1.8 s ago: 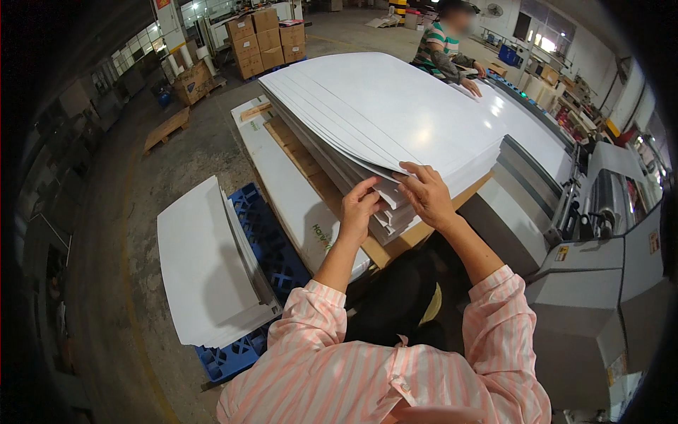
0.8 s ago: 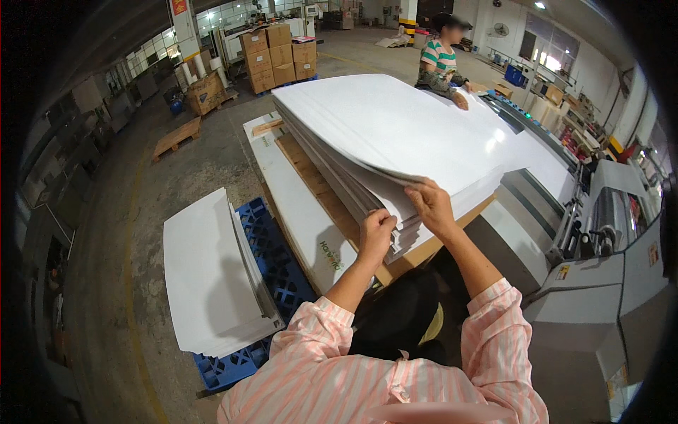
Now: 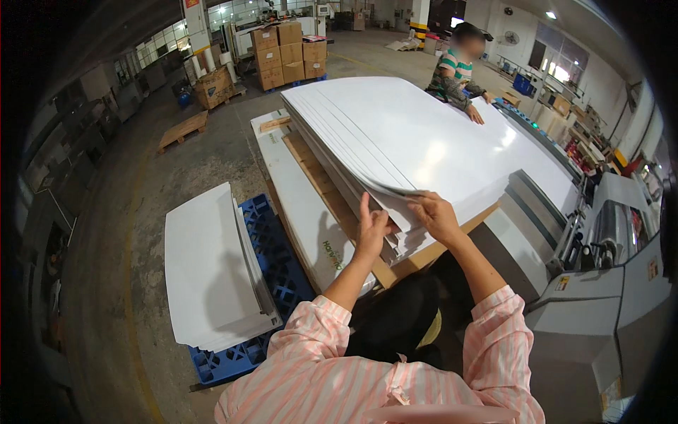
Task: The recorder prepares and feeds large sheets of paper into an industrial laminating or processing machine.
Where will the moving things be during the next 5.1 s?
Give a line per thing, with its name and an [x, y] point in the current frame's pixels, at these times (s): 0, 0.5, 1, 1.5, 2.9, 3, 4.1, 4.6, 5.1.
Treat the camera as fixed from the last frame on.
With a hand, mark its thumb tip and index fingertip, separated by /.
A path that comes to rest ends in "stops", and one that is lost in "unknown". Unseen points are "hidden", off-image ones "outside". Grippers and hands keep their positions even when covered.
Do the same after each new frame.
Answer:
left hand: [387, 212]/[370, 194] [389, 207]/[379, 198] [387, 205]/[370, 195] [386, 211]/[369, 196] [397, 214]/[399, 222] [397, 215]/[398, 224] [398, 209]/[401, 213] [397, 211]/[398, 215] [396, 211]/[395, 215]
right hand: [415, 204]/[412, 199] [420, 214]/[407, 202] [413, 198]/[409, 188] [412, 206]/[409, 201] [419, 185]/[418, 177] [420, 179]/[421, 172] [415, 201]/[412, 196] [418, 203]/[416, 199] [416, 196]/[413, 190]

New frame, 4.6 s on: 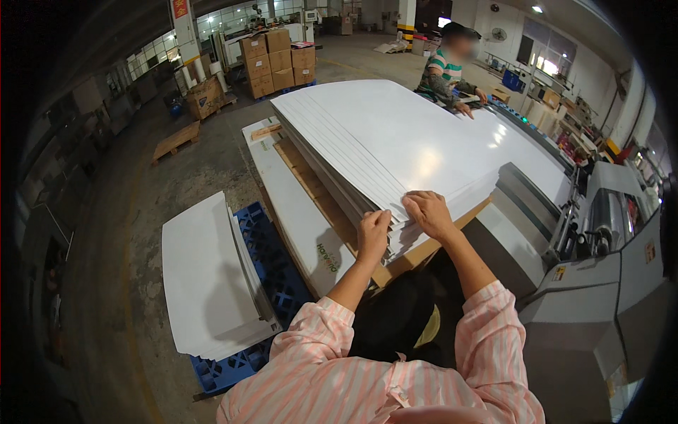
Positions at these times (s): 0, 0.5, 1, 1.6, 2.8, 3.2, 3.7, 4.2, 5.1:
bunch of large white paper sheets: [383, 138] [380, 137] [387, 137] [421, 143] [422, 140] [418, 139] [410, 141] [411, 143] [410, 150]
left hand: [388, 213]/[388, 216] [387, 212]/[386, 217] [386, 210]/[383, 219] [368, 193]/[369, 194] [359, 171]/[358, 172] [366, 164]/[365, 167] [362, 174]/[364, 175] [362, 188]/[364, 188] [372, 209]/[373, 212]
right hand: [408, 203]/[406, 200] [405, 197]/[402, 191] [400, 209]/[397, 205] [409, 266]/[413, 257] [453, 308]/[456, 309] [461, 317]/[463, 317] [468, 324]/[466, 323] [461, 322]/[460, 320] [456, 317]/[463, 315]

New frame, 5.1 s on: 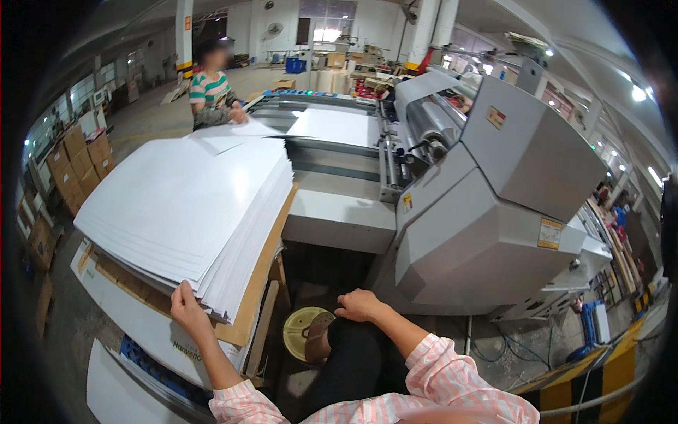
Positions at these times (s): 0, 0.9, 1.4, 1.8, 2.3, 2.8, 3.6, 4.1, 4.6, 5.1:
bunch of large white paper sheets: [182, 201] [173, 203] [182, 196] [178, 196] [185, 191] [193, 186] [198, 188] [179, 202] [155, 209] [145, 212]
left hand: [183, 283]/[187, 283] [190, 290]/[194, 292] [185, 287]/[189, 289] [178, 282]/[188, 288] [176, 274]/[178, 275] [178, 275]/[177, 279] [173, 275]/[178, 284] [190, 275]/[192, 275] [198, 278]/[199, 280] [198, 278]/[199, 280]
right hand: [338, 313]/[344, 305] [324, 315]/[331, 305] [319, 313]/[327, 304] [319, 310]/[327, 302] [313, 308]/[322, 302] [313, 306]/[322, 301] [322, 306]/[329, 302] [323, 300]/[330, 293] [206, 263]/[204, 255] [206, 269]/[204, 260]

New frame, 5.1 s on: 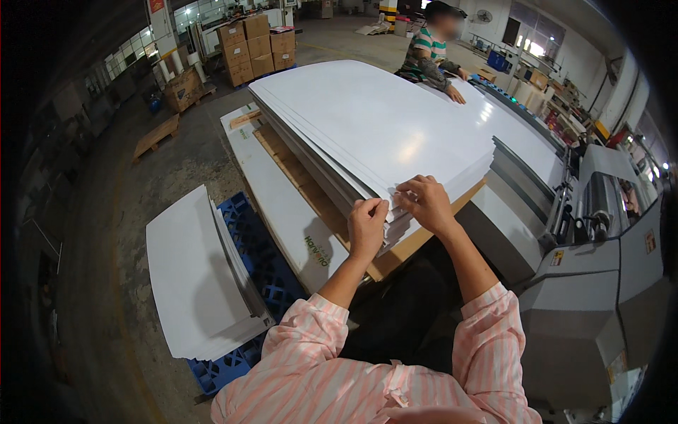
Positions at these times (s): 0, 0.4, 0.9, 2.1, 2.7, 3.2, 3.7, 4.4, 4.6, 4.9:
bunch of large white paper sheets: [369, 120] [368, 122] [367, 119] [366, 109] [364, 121] [368, 118] [404, 107] [416, 116] [397, 126] [389, 121]
left hand: [386, 203]/[382, 204] [373, 197]/[380, 189] [374, 203]/[360, 191] [385, 204]/[384, 194] [355, 199]/[354, 190] [374, 201]/[361, 189] [372, 203]/[376, 208] [368, 202]/[370, 193] [363, 204]/[367, 195] [373, 201]/[376, 192]
right hand: [400, 201]/[401, 193] [402, 203]/[399, 197] [392, 195]/[395, 195] [407, 166]/[400, 172] [387, 204]/[389, 195] [395, 194]/[395, 182] [418, 143]/[408, 145] [415, 146]/[397, 157] [388, 193]/[384, 182] [406, 202]/[387, 183]

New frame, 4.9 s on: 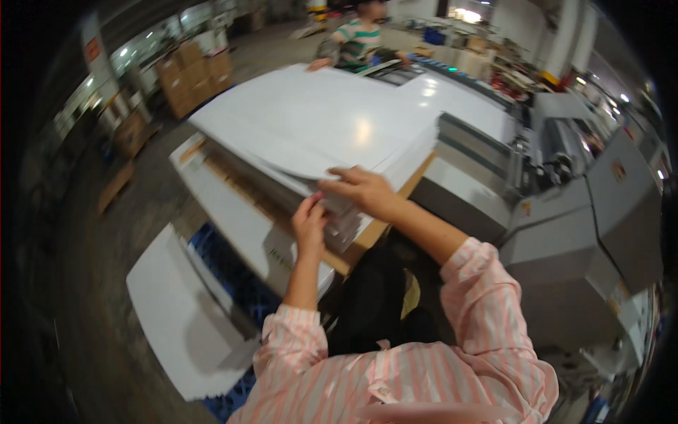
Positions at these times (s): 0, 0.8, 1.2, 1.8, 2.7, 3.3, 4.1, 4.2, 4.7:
bunch of large white paper sheets: [316, 122] [301, 116] [298, 129] [299, 128] [301, 114] [304, 112] [298, 128] [299, 128] [298, 110]
left hand: [320, 202]/[321, 193] [325, 202]/[295, 194] [319, 204]/[300, 194] [318, 200]/[312, 192] [331, 203]/[337, 211] [335, 204]/[329, 191] [321, 197]/[301, 195] [319, 200]/[303, 195] [318, 196]/[319, 196]
right hand: [350, 195]/[326, 182] [347, 148]/[342, 148] [352, 195]/[328, 187] [341, 199]/[336, 186] [343, 158]/[337, 154] [351, 146]/[342, 153] [352, 196]/[336, 188] [348, 194]/[336, 184] [354, 127]/[345, 141]

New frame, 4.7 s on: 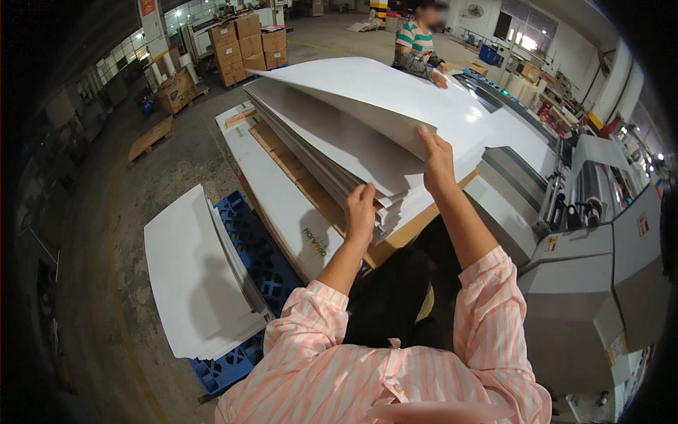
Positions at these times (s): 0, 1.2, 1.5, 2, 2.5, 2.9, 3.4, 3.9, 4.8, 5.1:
bunch of large white paper sheets: [371, 98] [361, 113] [365, 114] [351, 114] [347, 112] [349, 106] [354, 112] [365, 113] stops
left hand: [371, 185]/[371, 185] [376, 192]/[379, 182] [377, 183]/[357, 170] [381, 186]/[354, 177] [389, 193]/[390, 201] [384, 184]/[387, 180] [381, 191]/[386, 190] [375, 192]/[378, 183] [374, 185]/[373, 182] [375, 181]/[376, 182]
right hand: [421, 128]/[408, 139] [400, 189]/[383, 174] [396, 195]/[390, 183] [402, 176]/[399, 165] [400, 183]/[396, 177] [399, 178]/[397, 169] [401, 198]/[398, 187] [410, 195]/[397, 184] [393, 188]/[400, 181] [389, 189]/[394, 185]

